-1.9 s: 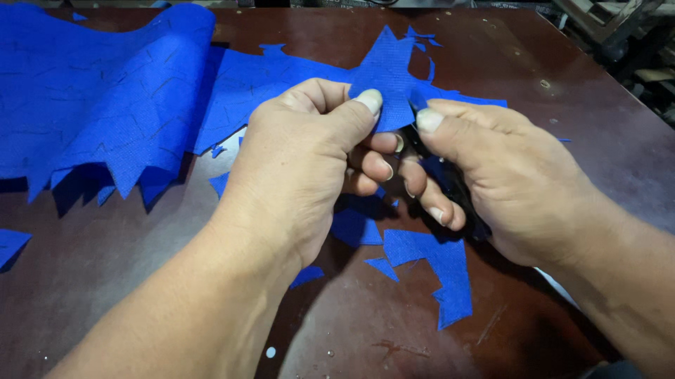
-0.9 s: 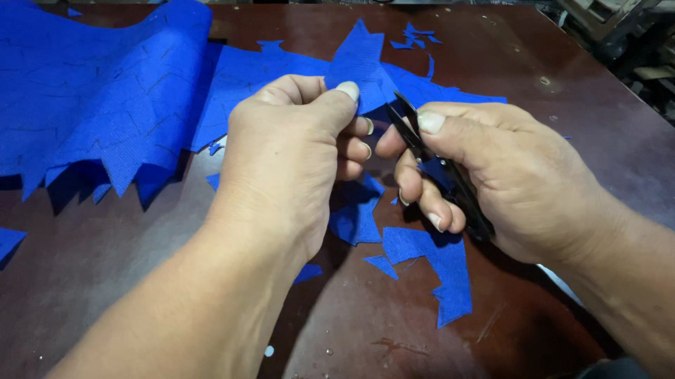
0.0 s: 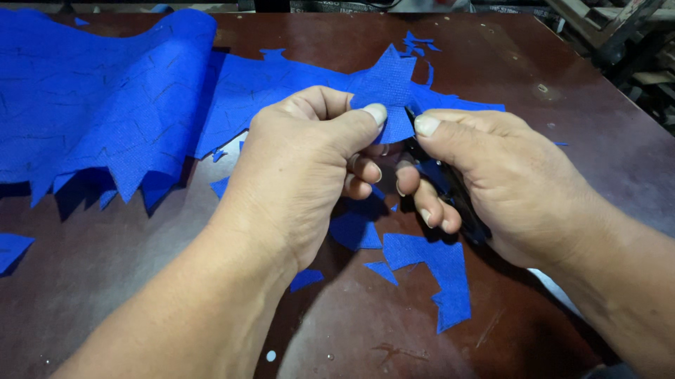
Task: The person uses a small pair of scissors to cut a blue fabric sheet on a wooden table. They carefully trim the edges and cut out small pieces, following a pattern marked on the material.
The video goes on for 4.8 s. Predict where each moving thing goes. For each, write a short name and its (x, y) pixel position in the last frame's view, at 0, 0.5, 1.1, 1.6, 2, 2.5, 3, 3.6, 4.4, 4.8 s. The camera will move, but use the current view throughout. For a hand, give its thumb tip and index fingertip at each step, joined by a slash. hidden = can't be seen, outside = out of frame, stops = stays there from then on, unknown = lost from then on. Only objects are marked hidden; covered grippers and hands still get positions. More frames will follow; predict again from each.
left hand: (384, 110)/(366, 122) (372, 98)/(361, 119) (371, 99)/(366, 115) (378, 99)/(363, 124) (377, 100)/(370, 121) (384, 100)/(374, 124) (386, 104)/(377, 126) (384, 104)/(383, 126) (386, 105)/(373, 125) (385, 105)/(366, 131)
right hand: (417, 125)/(406, 175) (428, 121)/(417, 186) (435, 121)/(402, 157) (425, 124)/(415, 192) (425, 126)/(416, 193) (423, 126)/(415, 191) (417, 123)/(419, 186) (416, 124)/(419, 184) (421, 124)/(425, 189) (417, 130)/(430, 181)

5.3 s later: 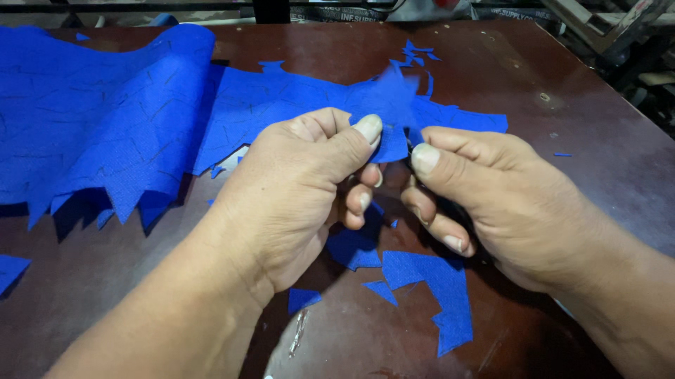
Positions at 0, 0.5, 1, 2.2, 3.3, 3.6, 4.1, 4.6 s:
black thread snips: (443, 202) (457, 184) (420, 193) (397, 170) (397, 178) (397, 178) (445, 172) (427, 190)
small blue fabric cutout: (386, 111) (344, 103) (355, 106) (357, 116) (362, 116) (363, 116) (362, 113) (364, 122)
left hand: (379, 123)/(362, 145) (347, 115)/(347, 109) (359, 114)/(342, 121) (361, 113)/(352, 132) (374, 124)/(350, 150) (376, 123)/(351, 151) (354, 122)/(339, 116) (363, 114)/(362, 112)
right hand: (413, 152)/(427, 198) (451, 127)/(404, 154) (400, 133)/(368, 161) (383, 134)/(382, 181) (382, 132)/(381, 179) (384, 132)/(384, 177) (422, 101)/(414, 115) (411, 126)/(392, 184)

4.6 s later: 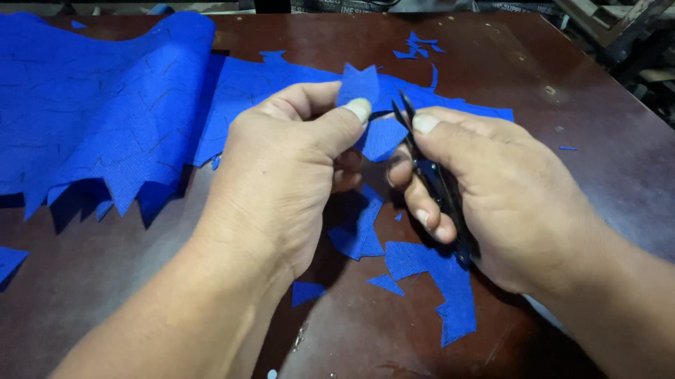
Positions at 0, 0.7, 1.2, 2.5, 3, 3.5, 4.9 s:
black thread snips: (432, 181) (454, 163) (422, 185) (424, 182) (422, 183) (439, 177) (448, 172)
small blue fabric cutout: (369, 112) (393, 142) (372, 115) (382, 129) (381, 130) (364, 117) (371, 115)
left hand: (368, 103)/(367, 101) (390, 133)/(387, 128) (361, 104)/(346, 110) (371, 122)/(364, 111) (364, 131)/(369, 110) (347, 123)/(356, 88) (355, 132)/(358, 116)
right hand: (417, 116)/(397, 175) (408, 123)/(418, 119) (400, 130)/(395, 188) (402, 124)/(405, 178) (399, 127)/(394, 185) (434, 107)/(394, 137) (441, 111)/(412, 119)

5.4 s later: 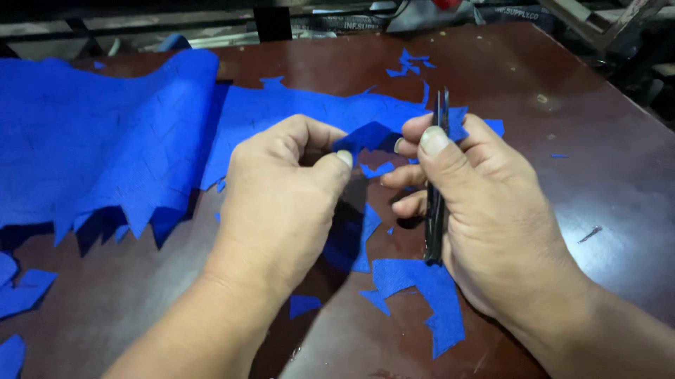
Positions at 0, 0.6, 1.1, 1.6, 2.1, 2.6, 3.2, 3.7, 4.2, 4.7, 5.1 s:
black thread snips: (437, 181) (430, 184) (433, 185) (433, 185) (433, 185) (434, 183) (490, 148) (540, 116) (536, 120) (514, 193) (498, 212)
small blue fabric cutout: (365, 139) (31, 246) hidden hidden hidden hidden hidden hidden hidden hidden hidden
large blue patterned fabric sheet: (181, 139) (181, 139) (181, 139) (181, 139) (181, 139) (181, 139) (181, 139) (190, 131) (202, 131) stops
angular blue fabric scrap: (352, 240) (352, 240) (352, 240) (352, 240) (352, 240) (352, 240) (363, 218) hidden hidden hidden hidden
left hand: (340, 159)/(355, 158) (7, 269)/(12, 235) (125, 259)/(105, 219) (311, 286)/(279, 209) (310, 287)/(282, 219) (315, 289)/(286, 213) (377, 243)/(340, 222) (415, 106)/(428, 129) (477, 106)/(464, 137) (410, 108)/(412, 125) (406, 103)/(404, 114)
right hand: (428, 132)/(410, 132) (416, 136)/(398, 148) (417, 136)/(401, 150) (414, 135)/(402, 144) (413, 137)/(400, 143) (415, 137)/(400, 144) (460, 163)/(461, 150) (504, 122)/(505, 130) (484, 119)/(491, 129) (503, 130)/(478, 143) (495, 146)/(455, 159)

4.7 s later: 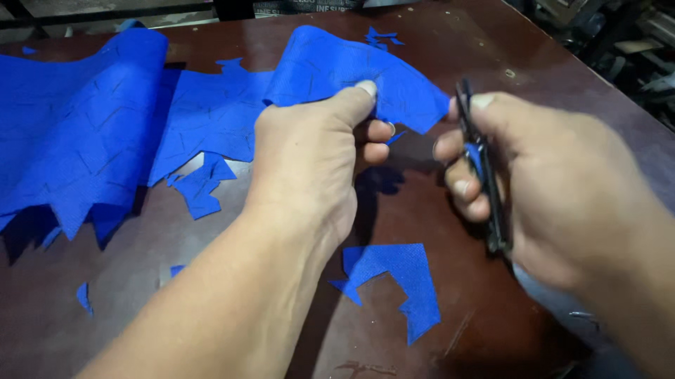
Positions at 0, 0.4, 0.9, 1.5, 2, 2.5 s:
black thread snips: (481, 168) (466, 188) (450, 185) (499, 126) (424, 190) (463, 151)
left hand: (372, 83)/(375, 102) (367, 77)/(367, 90) (366, 72)/(359, 93) (357, 62)/(364, 89) (334, 64)/(372, 111) (326, 69)/(352, 87)
right hand: (468, 102)/(444, 118) (460, 120)/(422, 136) (449, 99)/(400, 126) (455, 98)/(459, 78) (422, 122)/(383, 145) (481, 80)/(432, 99)

